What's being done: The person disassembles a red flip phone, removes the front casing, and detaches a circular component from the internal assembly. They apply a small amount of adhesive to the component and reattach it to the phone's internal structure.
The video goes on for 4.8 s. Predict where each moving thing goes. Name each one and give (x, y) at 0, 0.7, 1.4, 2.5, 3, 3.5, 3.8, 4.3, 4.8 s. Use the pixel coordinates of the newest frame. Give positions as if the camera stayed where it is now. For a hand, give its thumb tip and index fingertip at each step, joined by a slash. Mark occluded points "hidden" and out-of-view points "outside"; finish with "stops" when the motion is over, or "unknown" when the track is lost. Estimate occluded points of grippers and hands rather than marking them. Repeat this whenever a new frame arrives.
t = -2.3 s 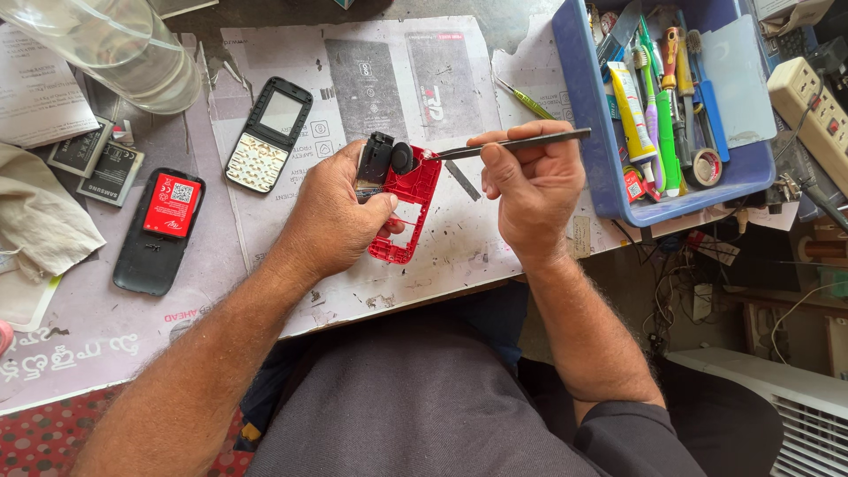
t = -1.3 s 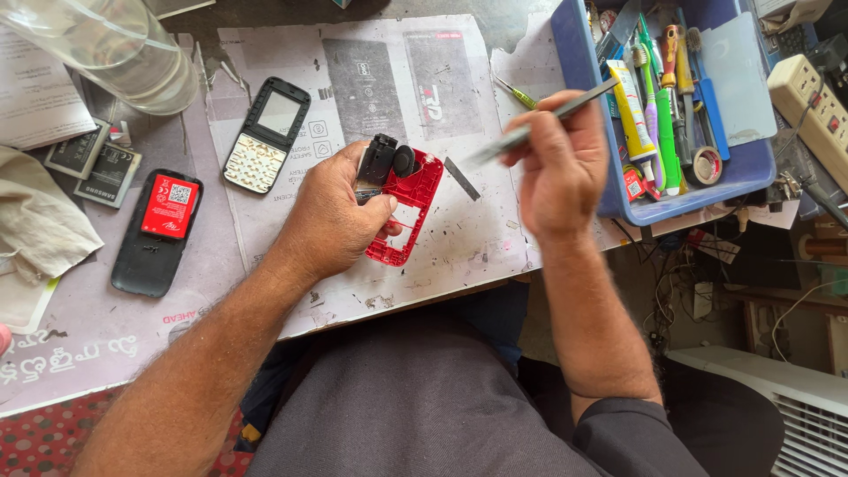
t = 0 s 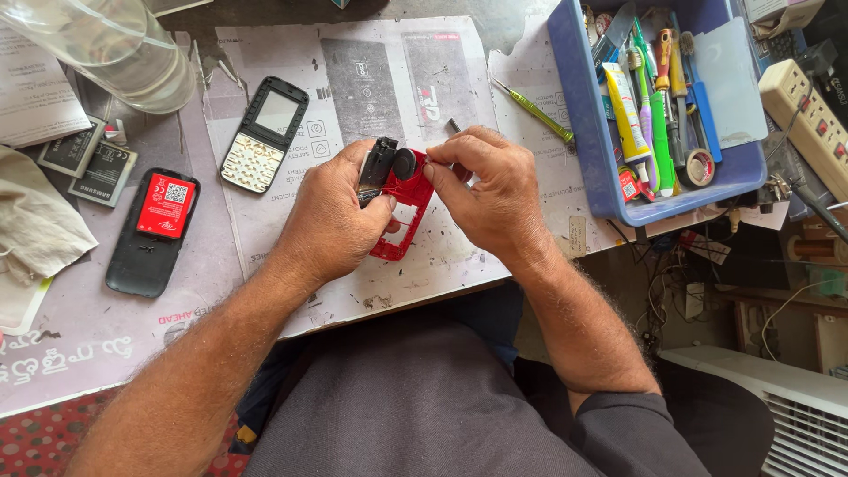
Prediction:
red phone casing: (401, 208) (403, 208) (405, 213) (406, 208) (410, 206) (423, 208) (444, 208) (514, 157) (500, 152)
round black speaker: (404, 163) (406, 164) (404, 159) (405, 160) (408, 159) (417, 162) (413, 165) (419, 177) (417, 176)
left hand: (387, 201)/(393, 156) (384, 202)/(395, 156) (385, 202)/(398, 161) (384, 198)/(395, 163) (392, 197)/(403, 165) (401, 199)/(411, 174) (397, 197)/(407, 175) (396, 194)/(412, 166) (388, 189)/(407, 167)
right hand: (429, 166)/(429, 156) (429, 162)/(432, 156) (429, 159)/(434, 158) (420, 174)/(424, 155) (426, 186)/(436, 142) (438, 174)/(439, 140) (453, 168)/(451, 137) (526, 124)/(529, 97) (488, 154)/(500, 130)

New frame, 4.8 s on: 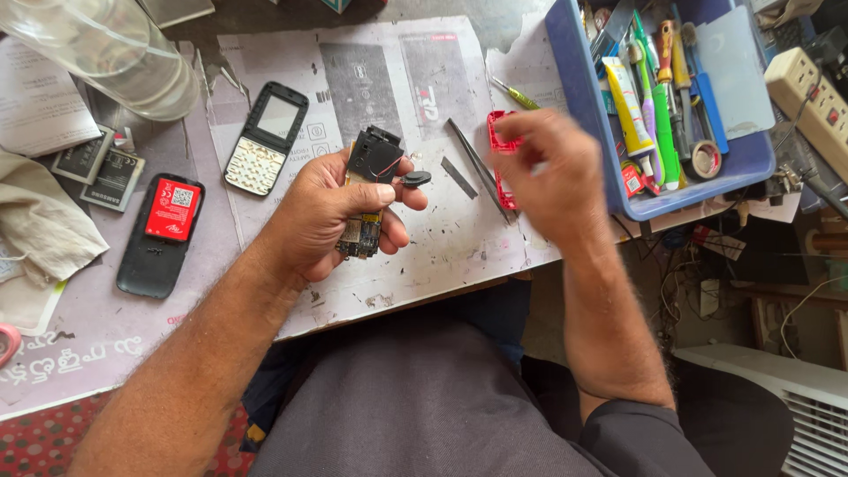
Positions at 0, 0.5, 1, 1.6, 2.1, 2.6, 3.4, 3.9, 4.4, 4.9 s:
phone circuit board assembly: (367, 193) (370, 202) (386, 194) (390, 211) (381, 217) (369, 217) (369, 216) (372, 216) (377, 212) (382, 210)
round black speaker: (416, 178) (419, 191) (413, 214) (415, 223) (405, 229) (402, 227) (406, 220) (408, 222) (404, 221) (395, 228)
left hand: (387, 190)/(406, 168) (392, 196)/(403, 181) (406, 193)/(404, 200) (396, 198)/(379, 201) (369, 207)/(369, 202) (352, 230)/(359, 200) (365, 243)/(359, 186) (367, 246)/(359, 187) (377, 245)/(376, 191) (391, 239)/(393, 209)
right hand: (489, 154)/(501, 129) (428, 200)/(430, 181) (426, 220)/(431, 208) (427, 229)/(427, 214) (418, 236)/(414, 221) (416, 233)/(414, 218) (418, 227)/(422, 214) (414, 235)/(421, 215) (413, 233)/(419, 215) (408, 235)/(409, 219)

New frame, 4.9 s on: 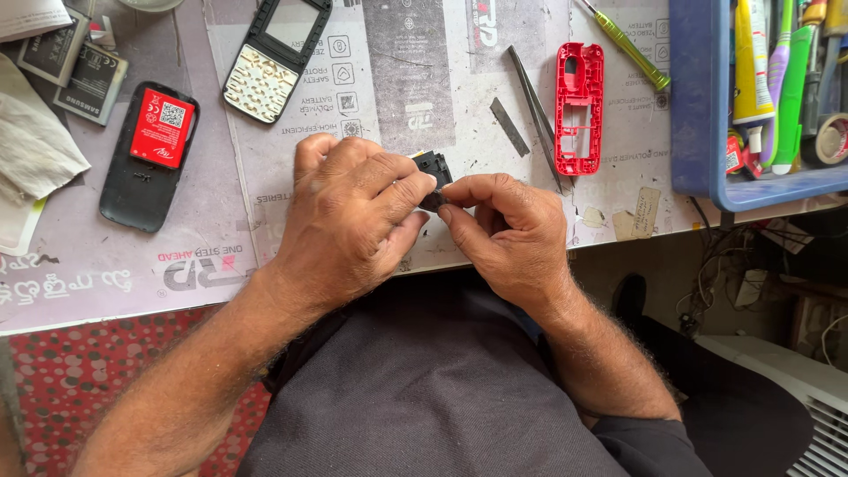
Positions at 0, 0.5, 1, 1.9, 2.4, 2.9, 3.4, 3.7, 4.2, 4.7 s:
phone circuit board assembly: (417, 179) (414, 183) (400, 200) stops
left hand: (425, 214)/(431, 180) (427, 211)/(425, 188) (422, 211)/(422, 188) (420, 209)/(422, 196) (425, 215)/(430, 187) stops
right hand: (445, 210)/(449, 192) (438, 216)/(447, 185) (438, 213)/(445, 187) (435, 195)/(435, 182) (431, 205)/(436, 185) (439, 201)/(442, 180) (441, 200)/(444, 179) (446, 194)/(446, 176) (446, 191)/(451, 169) (448, 186)/(454, 161)

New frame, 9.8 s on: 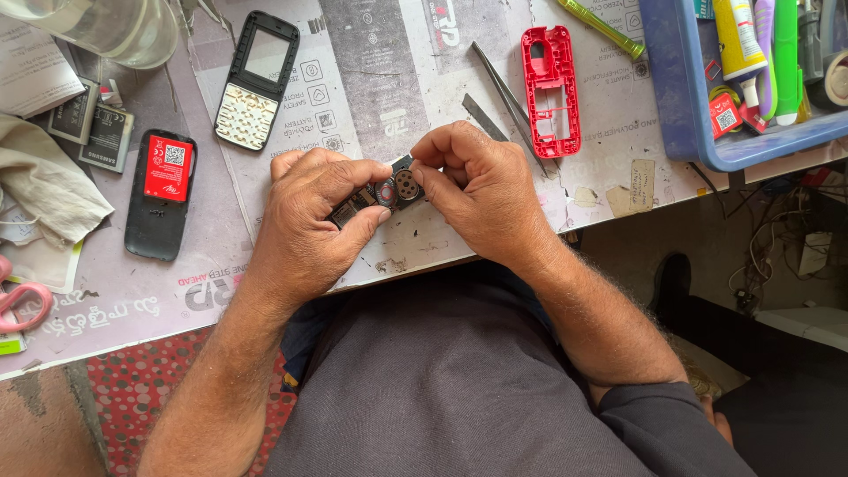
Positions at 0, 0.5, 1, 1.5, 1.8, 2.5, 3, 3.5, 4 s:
right hand: (416, 169)/(419, 156) (420, 179)/(417, 170) (414, 184)/(417, 171) (427, 207)/(433, 179) (413, 209)/(409, 185) (421, 197)/(420, 180) (422, 196)/(419, 181) (422, 196)/(421, 180) (420, 197)/(422, 174)

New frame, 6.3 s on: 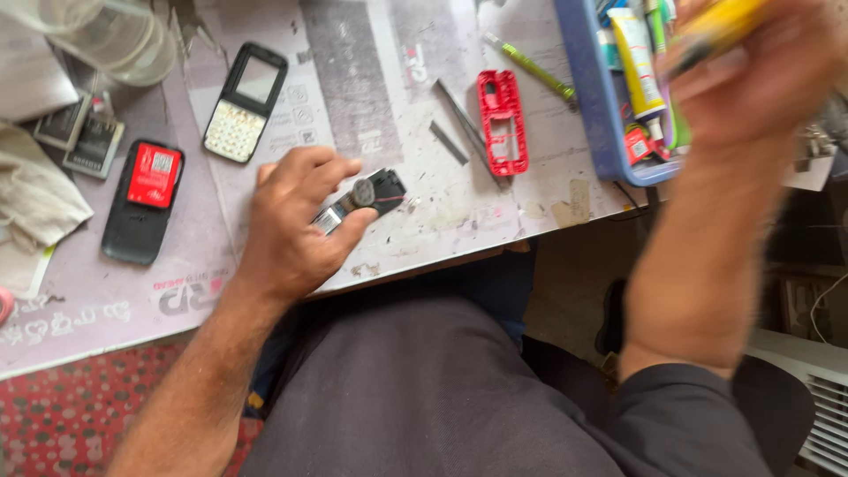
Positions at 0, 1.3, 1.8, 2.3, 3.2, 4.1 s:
crumpled yellow glue tube: (726, 24) (398, 208) (421, 209) (422, 214) (417, 205) (449, 226)
small black glue cap: (689, 58) (352, 200) hidden hidden hidden (279, 211)
left hand: (368, 214)/(355, 171) (361, 175)/(329, 211) (384, 176)/(334, 190) (397, 179)/(359, 189) (392, 185)/(378, 164) (520, 260)/(493, 213)
right hand: outside (439, 216)/(406, 189) (439, 238)/(417, 190) (432, 242)/(414, 191) (420, 239)/(408, 196) (426, 260)/(401, 202)

